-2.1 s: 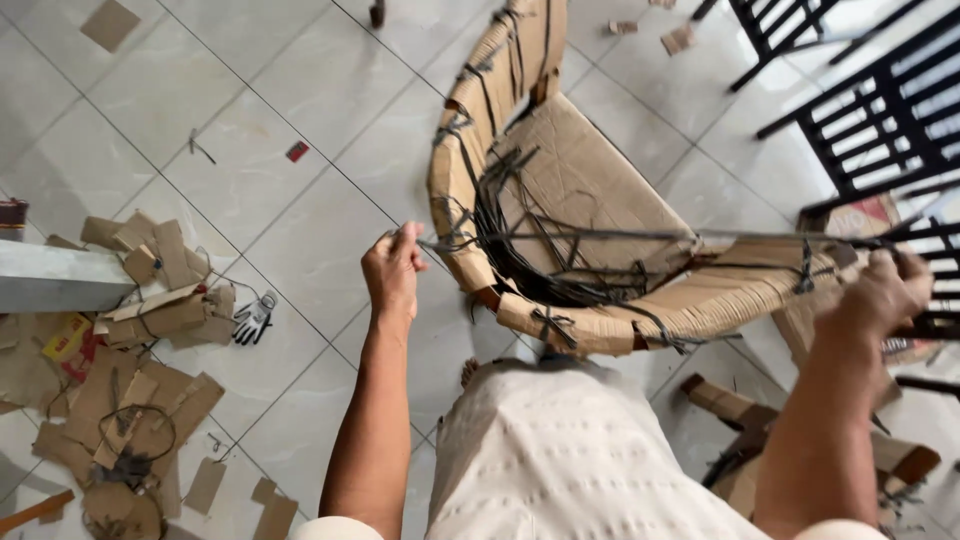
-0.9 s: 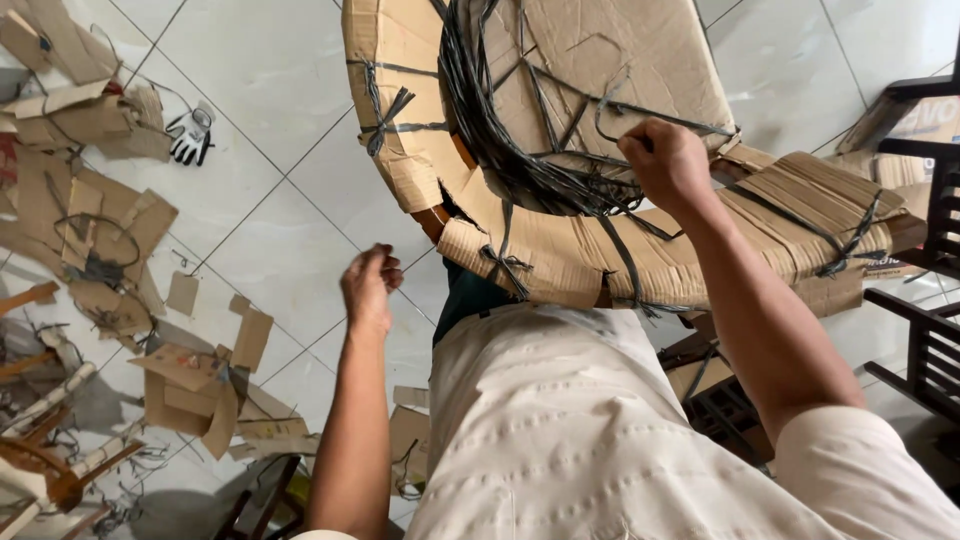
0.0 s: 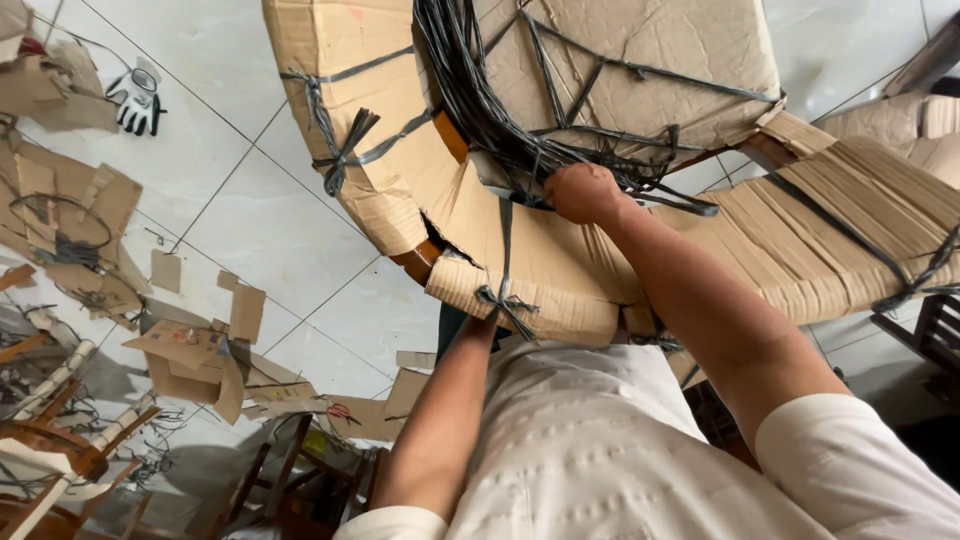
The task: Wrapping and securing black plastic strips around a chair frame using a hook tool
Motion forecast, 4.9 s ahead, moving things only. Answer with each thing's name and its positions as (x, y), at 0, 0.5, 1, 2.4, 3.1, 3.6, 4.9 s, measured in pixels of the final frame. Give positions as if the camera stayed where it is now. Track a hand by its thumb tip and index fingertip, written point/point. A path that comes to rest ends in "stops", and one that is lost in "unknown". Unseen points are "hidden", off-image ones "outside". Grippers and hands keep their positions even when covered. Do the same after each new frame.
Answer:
black plastic strip: (540, 195) (533, 196) (576, 209) (544, 357) (545, 362) (560, 360) (527, 339)
left hand: (469, 260)/(471, 268) (513, 287)/(510, 300) (503, 341)/(497, 348) (552, 349)/(545, 329) (540, 375)/(542, 382) (543, 372)/(546, 375) (529, 324)/(537, 332)
right hand: (553, 195)/(554, 195) (543, 201)/(550, 201) (595, 188)/(600, 202) (553, 420)/(563, 413) (542, 350)/(556, 341) (580, 346)/(590, 341) (548, 365)/(547, 349)

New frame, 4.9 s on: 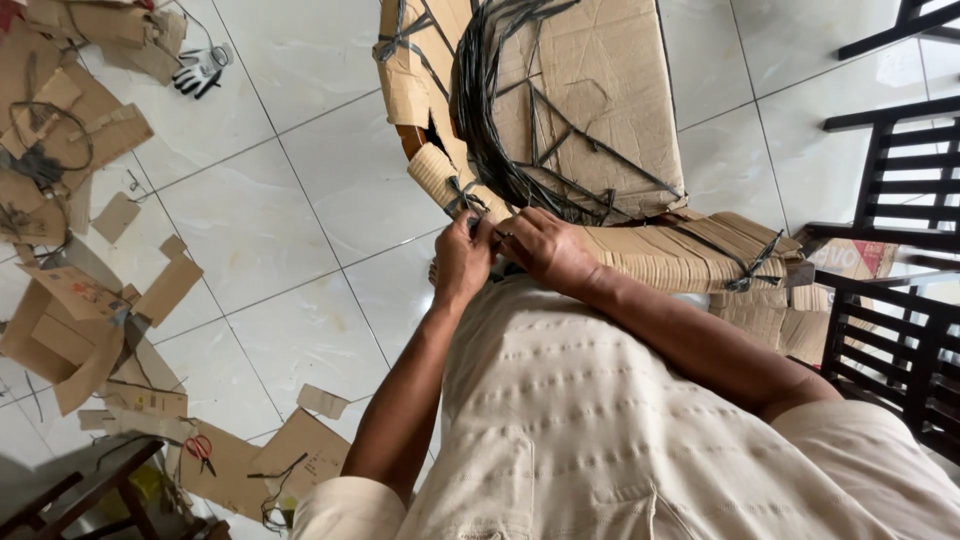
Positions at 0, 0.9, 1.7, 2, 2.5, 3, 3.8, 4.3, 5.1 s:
black plastic strip: (487, 225) (502, 239) (500, 242) (498, 241) (523, 223) (517, 220) (501, 222) stops
left hand: (492, 219)/(495, 234) (511, 257)/(497, 251) (500, 258)/(502, 273) (490, 262)/(491, 279) (503, 230)/(508, 238) (516, 230)/(515, 233) (503, 216)/(499, 218) (507, 242)/(492, 208) (501, 240)/(495, 206)
right hand: (499, 243)/(503, 228) (505, 240)/(501, 240) (506, 234)/(505, 234) (510, 224)/(512, 221) (551, 212)/(562, 214) (525, 203)/(520, 207) (513, 232)/(507, 222) (511, 231)/(512, 219) (509, 233)/(508, 235)

